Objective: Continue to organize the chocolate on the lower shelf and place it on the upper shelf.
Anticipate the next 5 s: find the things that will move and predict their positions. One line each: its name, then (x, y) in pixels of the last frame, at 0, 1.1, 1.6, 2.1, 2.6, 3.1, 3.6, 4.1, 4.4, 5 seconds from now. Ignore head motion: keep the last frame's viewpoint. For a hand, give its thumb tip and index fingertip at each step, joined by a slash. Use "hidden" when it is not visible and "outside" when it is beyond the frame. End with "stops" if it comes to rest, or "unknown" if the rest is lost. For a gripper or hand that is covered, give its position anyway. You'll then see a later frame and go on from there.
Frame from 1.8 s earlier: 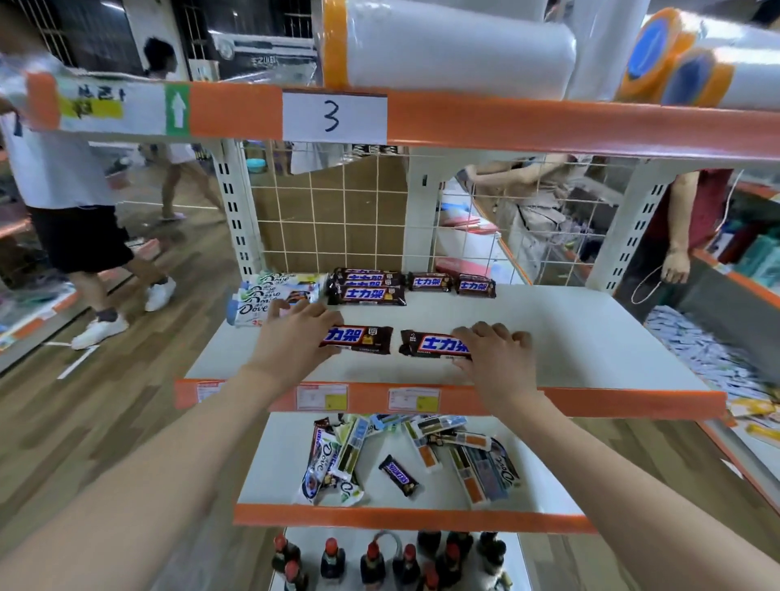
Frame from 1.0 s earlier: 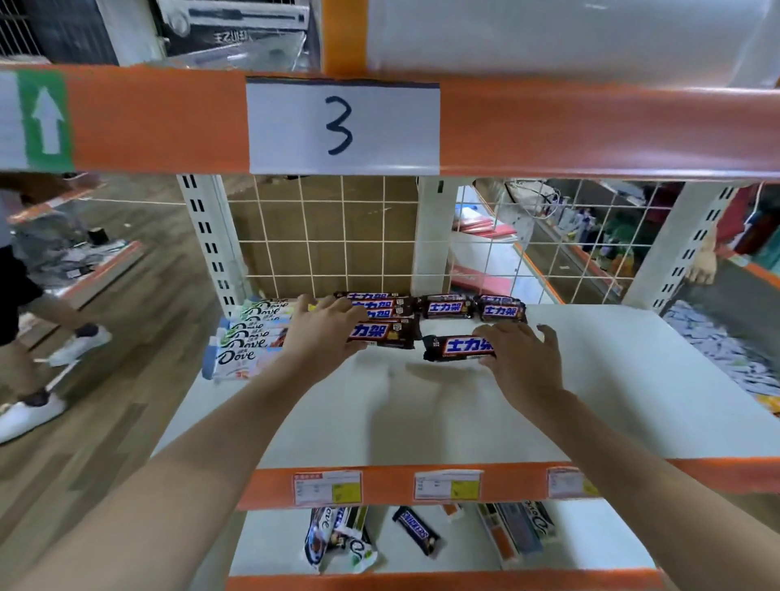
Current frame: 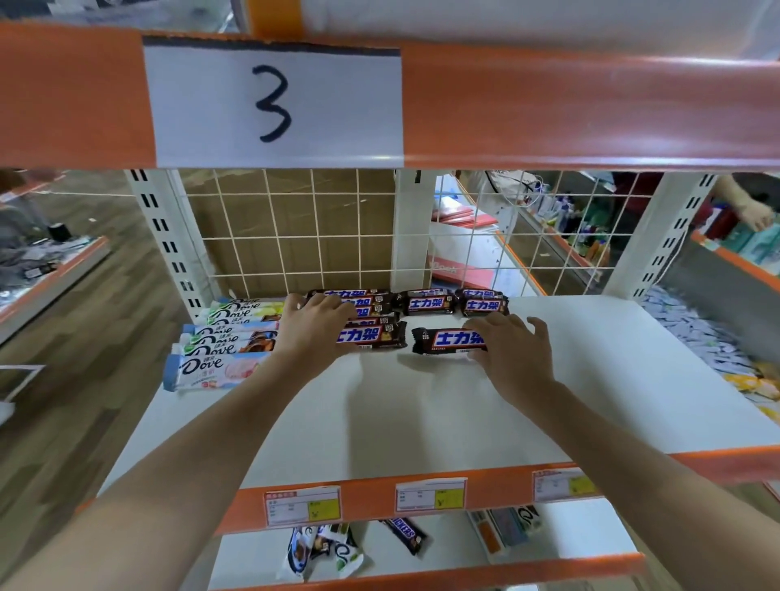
large Snickers bar: (455, 340) (347, 349) (347, 348) (355, 349) (355, 349) (355, 349) (355, 349) (355, 349) (355, 349) hidden
left hand: (364, 340)/(356, 304) (290, 346)/(286, 310) (293, 349)/(288, 315) (327, 392)/(317, 358) (388, 454)/(382, 407) outside/(474, 534) outside outside outside outside
right hand: (470, 344)/(466, 315) (350, 355)/(358, 325) (355, 358)/(372, 320) (440, 385)/(436, 357) (511, 453)/(499, 419) outside/(549, 546) outside outside outside outside

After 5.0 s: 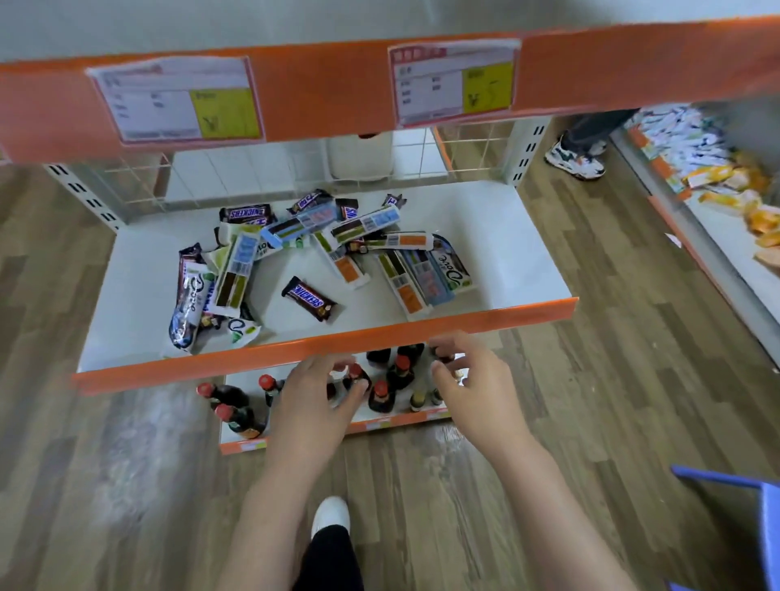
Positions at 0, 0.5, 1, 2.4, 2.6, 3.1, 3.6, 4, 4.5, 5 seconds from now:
small Snickers bar: (310, 299) (310, 299) (306, 298) (322, 314) (322, 314) (329, 305) (346, 291) (353, 299) (352, 300) (366, 294)
white Dove bar with blue swirl: (234, 274) (234, 274) (234, 274) (276, 291) (274, 293) (267, 278) (298, 297) (301, 307) (304, 308) (309, 319)
left hand: (362, 380)/(356, 361) (295, 358)/(291, 342) (248, 341)/(230, 326) (269, 320)/(268, 325) (252, 323)/(256, 310) (273, 301)/(264, 317) (285, 310)/(305, 265) (290, 311)/(307, 279) (299, 310)/(308, 280) (291, 346)/(295, 316)
right hand: (437, 360)/(426, 341) (381, 333)/(371, 317) (312, 314)/(322, 291) (324, 317)/(321, 290) (325, 316)/(322, 294) (326, 307)/(333, 284) (346, 286)/(350, 291) (360, 287)/(365, 287) (353, 306)/(356, 282) (367, 297)/(373, 276)

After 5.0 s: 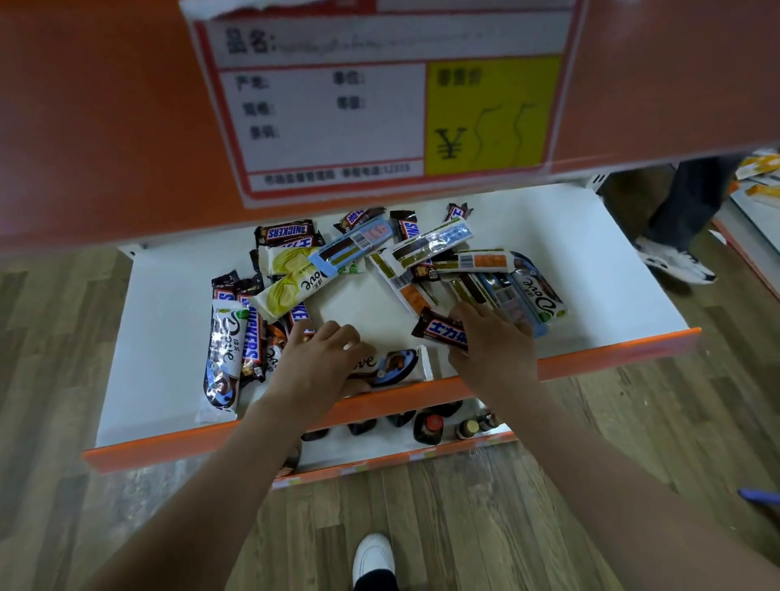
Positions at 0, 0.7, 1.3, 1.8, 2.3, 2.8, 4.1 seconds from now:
small Snickers bar: (445, 331) (443, 331) (502, 370) (694, 530) outside hidden outside
white Dove bar with blue swirl: (381, 368) (376, 349) (383, 414) (451, 562) outside hidden outside
left hand: (356, 399)/(359, 361) (354, 392)/(338, 359) (351, 478)/(332, 428) outside/(350, 562) outside unknown
right hand: (452, 338)/(455, 311) (444, 335)/(446, 306) (514, 372)/(500, 322) (681, 536)/(666, 429) outside unknown

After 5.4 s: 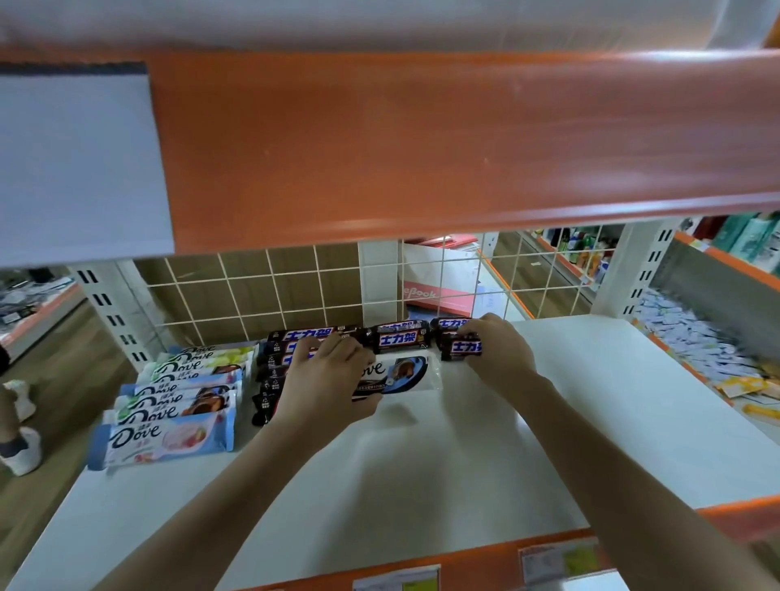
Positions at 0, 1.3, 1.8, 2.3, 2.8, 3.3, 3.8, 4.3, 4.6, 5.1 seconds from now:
white Dove bar with blue swirl: (388, 374) (281, 397) (198, 427) (182, 433) (179, 441) (180, 443) (158, 446) stops
left hand: (373, 404)/(365, 368) (253, 438)/(246, 393) (167, 456)/(164, 409) (148, 459)/(148, 410) (151, 460)/(157, 414) (170, 456)/(170, 404) (299, 447)/(302, 396) (456, 513)/(453, 455) outside/(534, 551) outside
right hand: (475, 352)/(459, 331) (371, 360)/(368, 335) (283, 393)/(276, 374) (230, 420)/(224, 399) (217, 430)/(211, 406) (251, 431)/(246, 408) (393, 442)/(385, 408) (565, 523)/(547, 473) outside/(606, 539) outside

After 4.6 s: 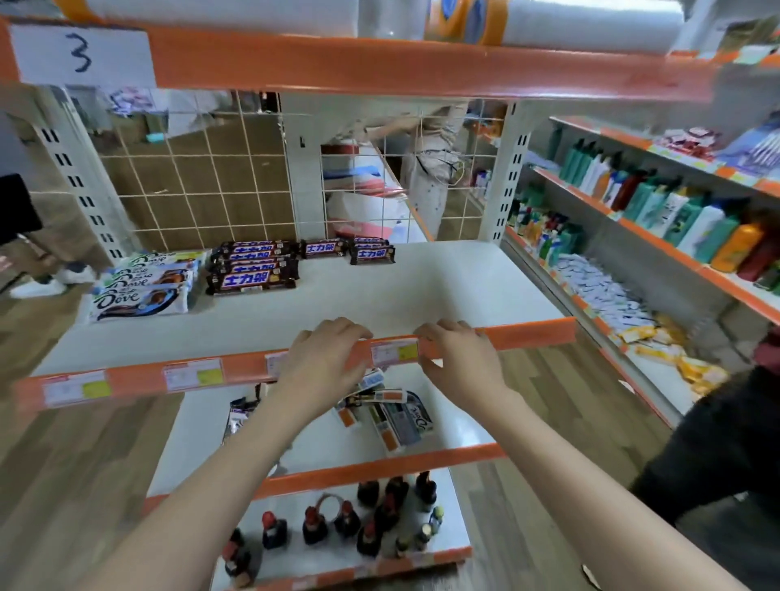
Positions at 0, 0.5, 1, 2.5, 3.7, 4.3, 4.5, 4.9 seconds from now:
white Dove bar with orange swirl: (384, 428) (384, 428) (384, 428) (375, 423) (372, 421) (373, 420) (373, 421) (367, 443)
white Dove bar with green corner: (418, 412) (418, 412) (418, 412) (423, 413) (428, 422) (410, 433) (406, 440) (403, 467)
left hand: (364, 359)/(370, 332) (376, 438)/(376, 414) (387, 489)/(385, 462) (370, 441)/(368, 428) (371, 433)/(357, 422) (365, 456)/(353, 435) (365, 431)/(352, 412) (357, 454)/(342, 430)
right hand: (422, 351)/(413, 327) (428, 419)/(417, 395) (432, 460)/(423, 437) (418, 453)/(426, 442) (442, 451)/(433, 427) (428, 456)/(417, 430) (432, 468)/(417, 435) (431, 494)/(416, 455)

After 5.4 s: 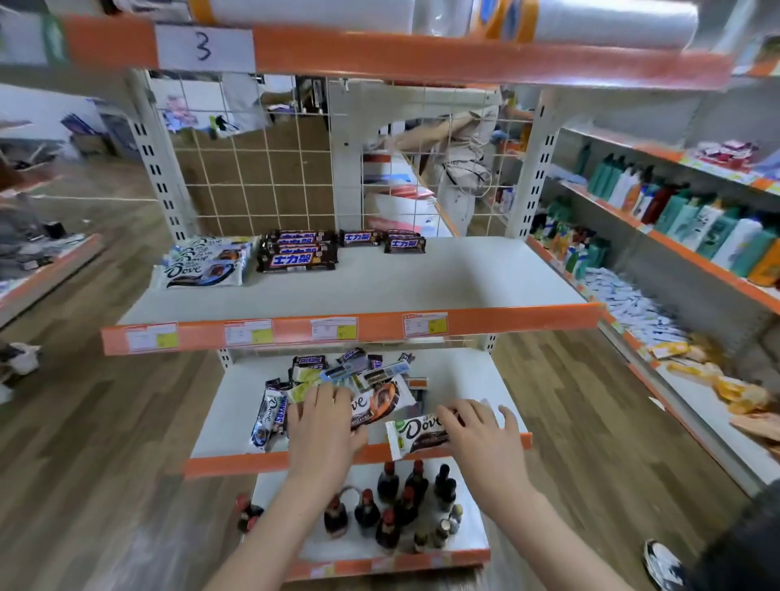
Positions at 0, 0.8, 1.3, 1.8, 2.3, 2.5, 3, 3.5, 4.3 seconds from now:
white Dove bar with orange swirl: (378, 402) (346, 318) (301, 264) (237, 258) (204, 270) (200, 273) (196, 277) (156, 278) hidden
white Dove bar with green corner: (429, 431) (415, 329) (376, 268) (307, 248) (271, 254) (262, 255) (248, 260) (207, 270) (186, 281)
left hand: (365, 415)/(354, 386) (332, 348)/(321, 318) (292, 280)/(287, 254) (222, 295)/(218, 259) (185, 305)/(183, 268) (182, 306)/(180, 268) (185, 285)/(184, 264) (165, 287)/(158, 255) (138, 296)/(124, 265)
right hand: (467, 471)/(447, 420) (441, 359)/(431, 318) (400, 293)/(392, 258) (327, 271)/(325, 237) (284, 273)/(283, 241) (274, 274)/(272, 242) (266, 277)/(263, 246) (223, 291)/(224, 260) (195, 308)/(200, 282)

